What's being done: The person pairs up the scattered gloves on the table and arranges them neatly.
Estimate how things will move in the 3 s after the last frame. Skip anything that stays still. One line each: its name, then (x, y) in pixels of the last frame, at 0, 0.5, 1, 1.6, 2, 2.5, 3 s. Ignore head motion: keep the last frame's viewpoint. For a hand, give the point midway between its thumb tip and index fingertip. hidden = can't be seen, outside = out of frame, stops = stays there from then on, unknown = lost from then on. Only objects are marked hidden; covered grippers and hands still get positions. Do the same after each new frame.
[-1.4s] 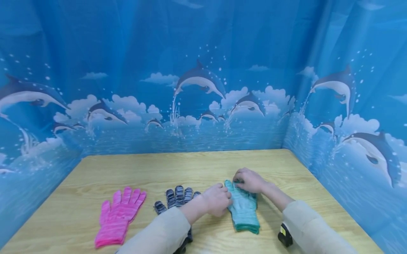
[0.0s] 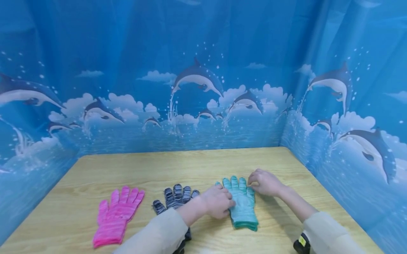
left hand: (232, 210) (240, 224) stops

